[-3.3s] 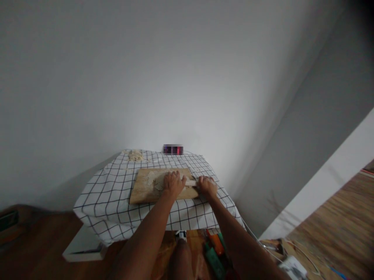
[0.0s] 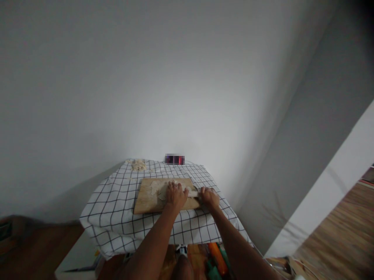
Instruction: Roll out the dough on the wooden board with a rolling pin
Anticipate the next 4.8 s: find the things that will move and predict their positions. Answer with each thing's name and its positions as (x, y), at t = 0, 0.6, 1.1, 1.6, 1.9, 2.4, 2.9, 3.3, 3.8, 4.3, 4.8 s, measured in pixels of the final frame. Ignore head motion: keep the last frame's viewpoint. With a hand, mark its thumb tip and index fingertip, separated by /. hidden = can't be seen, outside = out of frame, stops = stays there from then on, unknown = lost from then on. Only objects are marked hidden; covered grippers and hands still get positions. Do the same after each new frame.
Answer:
light wooden rolling pin: (193, 194) (192, 193) (193, 195) (192, 191) (192, 192) (191, 189) (191, 191) (191, 195) (189, 201) (187, 202) (178, 193)
left hand: (185, 189)/(180, 187) (185, 185)/(182, 188) (185, 190)/(183, 191) (185, 184)/(182, 178) (184, 186)/(182, 184) (182, 181)/(182, 175) unknown

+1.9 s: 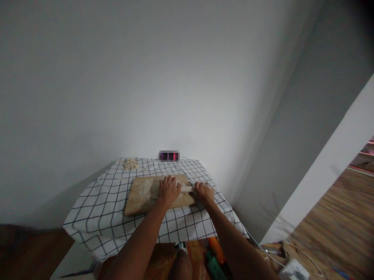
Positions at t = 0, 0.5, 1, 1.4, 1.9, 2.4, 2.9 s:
light wooden rolling pin: (187, 189) (186, 186) (186, 188) (186, 192) (184, 198) (182, 199) (173, 191)
left hand: (178, 183)/(177, 182) (177, 178)/(176, 172) unknown
right hand: (198, 187)/(198, 187) (196, 183)/(197, 184) (197, 186)/(197, 188) (195, 191)/(197, 192) (196, 194)/(195, 195) (192, 194)/(193, 196) (183, 184)/(183, 185)

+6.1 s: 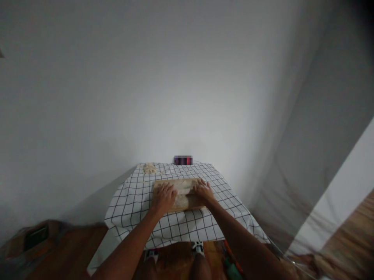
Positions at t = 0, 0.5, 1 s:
light wooden rolling pin: (184, 191) (183, 184) (181, 181)
right hand: (196, 187)/(195, 186) (191, 176)/(191, 178) (191, 170)/(193, 172)

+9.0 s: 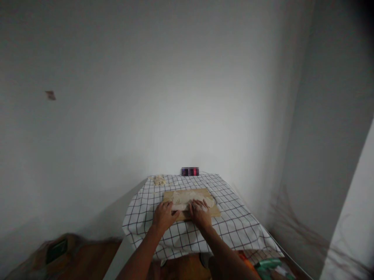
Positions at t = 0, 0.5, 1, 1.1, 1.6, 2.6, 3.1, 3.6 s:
left hand: (177, 211)/(174, 205) (179, 210)/(175, 200) (179, 202)/(178, 200) (179, 202)/(179, 200) (182, 201)/(185, 198) stops
right hand: (190, 204)/(189, 204) (191, 204)/(189, 205) (189, 205)/(187, 201) (189, 206)/(187, 200) (187, 203)/(186, 200) (191, 195)/(188, 194) (191, 196)/(187, 196) (192, 195)/(190, 197)

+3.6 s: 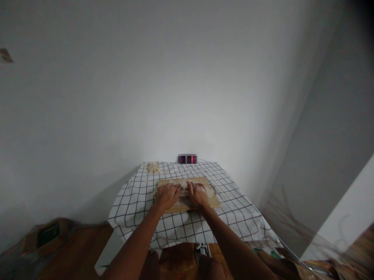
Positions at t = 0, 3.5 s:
right hand: (188, 184)/(185, 186) (187, 192)/(185, 190)

